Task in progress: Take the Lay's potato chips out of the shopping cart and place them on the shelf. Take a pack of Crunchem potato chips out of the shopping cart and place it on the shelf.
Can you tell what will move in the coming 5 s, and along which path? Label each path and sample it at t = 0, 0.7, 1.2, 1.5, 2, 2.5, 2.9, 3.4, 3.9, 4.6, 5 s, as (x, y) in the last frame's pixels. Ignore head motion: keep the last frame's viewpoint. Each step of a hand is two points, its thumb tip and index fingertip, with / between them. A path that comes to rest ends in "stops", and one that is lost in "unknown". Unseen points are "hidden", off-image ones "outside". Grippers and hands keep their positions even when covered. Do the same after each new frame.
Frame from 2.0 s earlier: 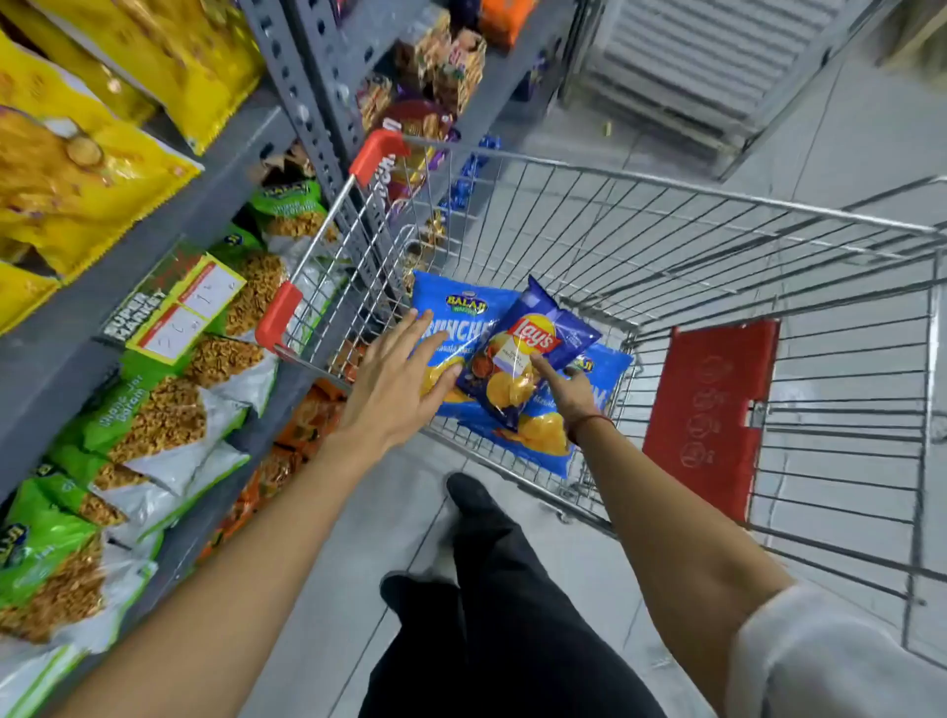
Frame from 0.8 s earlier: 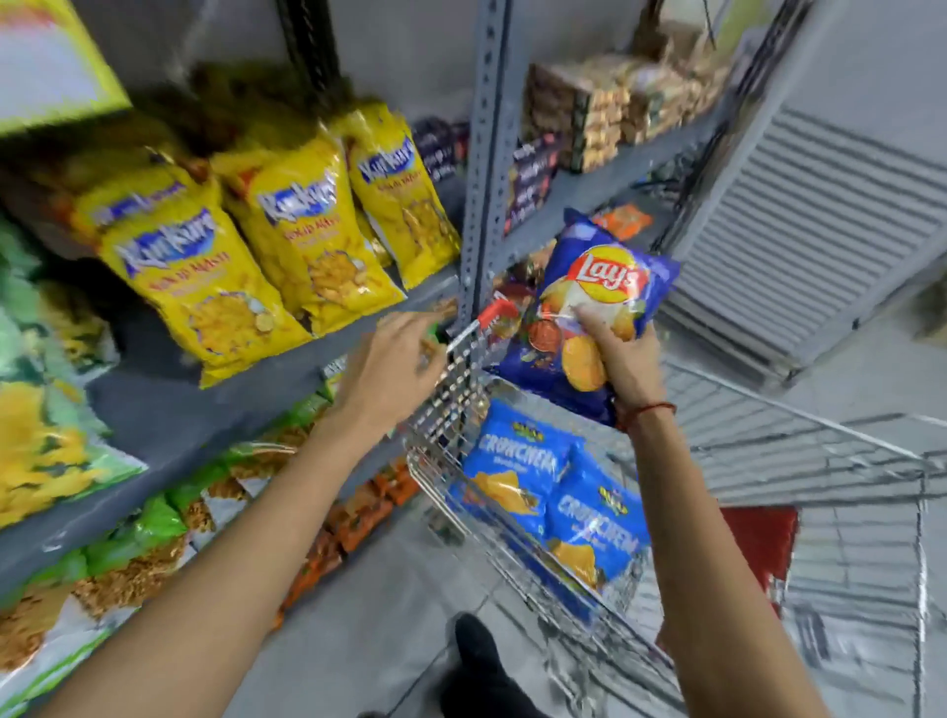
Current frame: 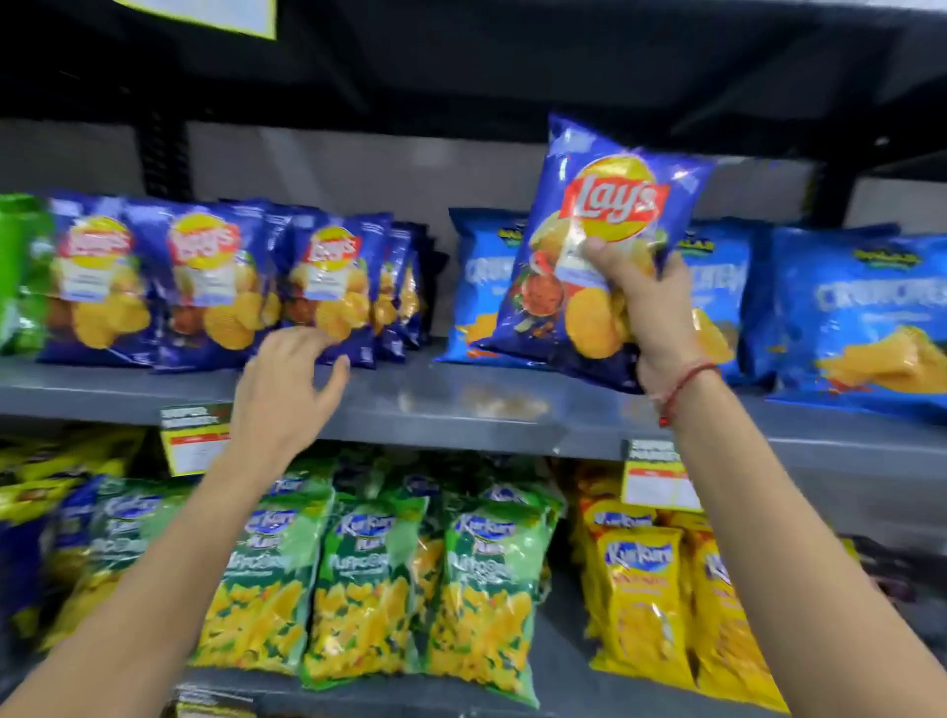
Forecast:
dark blue Lay's chips bag: (595, 255) (356, 299) stops
blue Balaji Crunchem chips bag: outside outside outside outside outside outside outside outside outside outside (778, 278)
left hand: (343, 358)/(332, 348) (304, 380)/(294, 412) (340, 373)/(339, 392) (612, 518)/(612, 513) outside outside outside outside outside outside/(944, 401) (773, 309)/(728, 286)
right hand: (581, 255)/(605, 234) (328, 291)/(390, 276) (444, 305)/(473, 293) (745, 496)/(748, 486) outside outside outside outside outside outside (809, 248)/(818, 245)

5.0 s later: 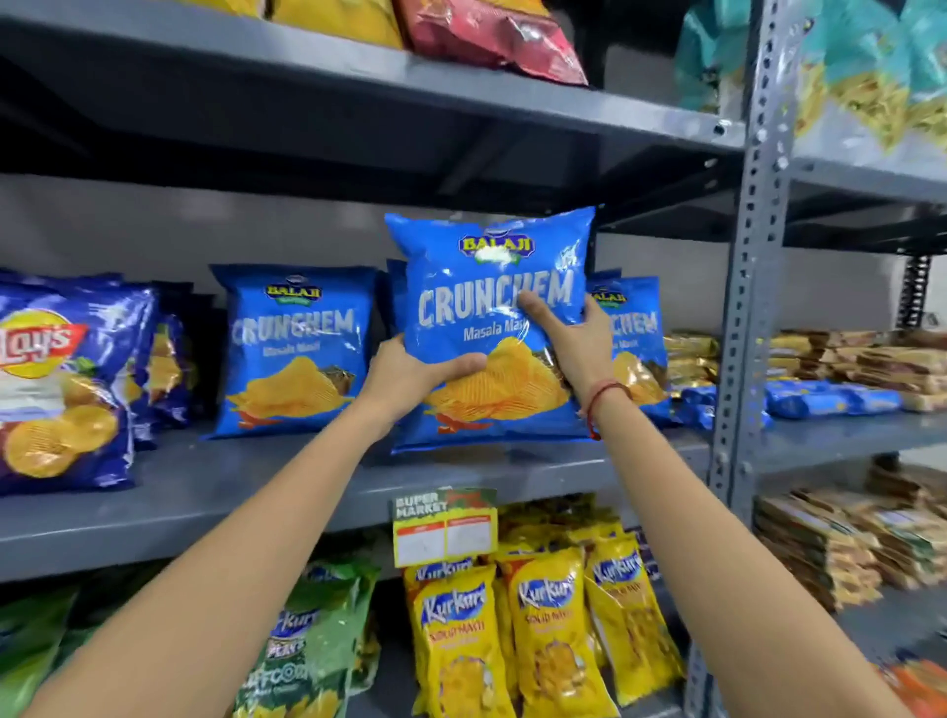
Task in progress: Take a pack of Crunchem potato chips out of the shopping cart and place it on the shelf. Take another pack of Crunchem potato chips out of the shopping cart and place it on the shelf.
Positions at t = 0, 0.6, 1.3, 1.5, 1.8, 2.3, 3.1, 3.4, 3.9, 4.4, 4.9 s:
blue Balaji Crunchem chips bag: (491, 329) (461, 363) (478, 364) stops
blue Balaji Crunchem chips bag: outside outside outside outside outside outside outside (815, 635) (515, 343) (294, 322) (289, 357)
left hand: (490, 357)/(461, 337) (467, 377)/(445, 365) (624, 566)/(619, 542) outside outside outside outside (802, 694)/(754, 612) (492, 396)/(458, 336) (278, 370)/(239, 322) (274, 384)/(238, 355)
right hand: (516, 300)/(533, 295) (488, 327)/(509, 333) (671, 529)/(679, 521) outside outside outside outside (844, 685)/(864, 648) (539, 369)/(560, 335) (316, 346)/(341, 314) (302, 359)/(348, 334)

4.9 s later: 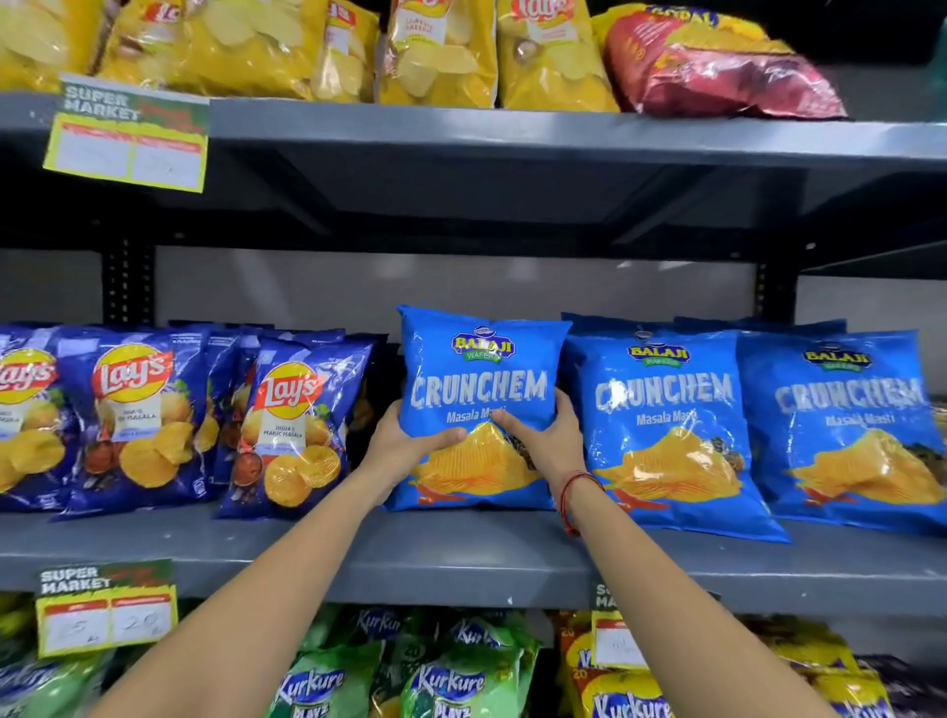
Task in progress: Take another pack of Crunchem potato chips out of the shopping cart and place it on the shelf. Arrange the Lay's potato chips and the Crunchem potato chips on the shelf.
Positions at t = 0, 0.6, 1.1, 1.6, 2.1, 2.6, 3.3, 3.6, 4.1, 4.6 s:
dark blue Lay's chips bag: (293, 425) (293, 425) (267, 419) stops
blue Balaji Crunchem chips bag: (666, 429) (666, 429) (666, 429) (666, 429) (666, 429) (666, 429) (666, 429) (666, 429) (646, 413) (642, 414)
left hand: (464, 437)/(430, 405) (286, 447)/(276, 412) (168, 523)/(172, 537) (162, 520)/(165, 546) (200, 486)/(195, 520) (411, 385)/(387, 377) (436, 370)/(412, 355) (638, 411)/(605, 379) (644, 407)/(600, 391) (642, 428)/(575, 400)
right hand: (490, 414)/(529, 389) (327, 429)/(383, 393) (248, 471)/(309, 422) (237, 462)/(311, 420) (374, 381)/(409, 358) (515, 396)/(552, 389) (524, 394)/(585, 349) (678, 380)/(732, 363) (709, 390)/(719, 387) (716, 396)/(741, 398)

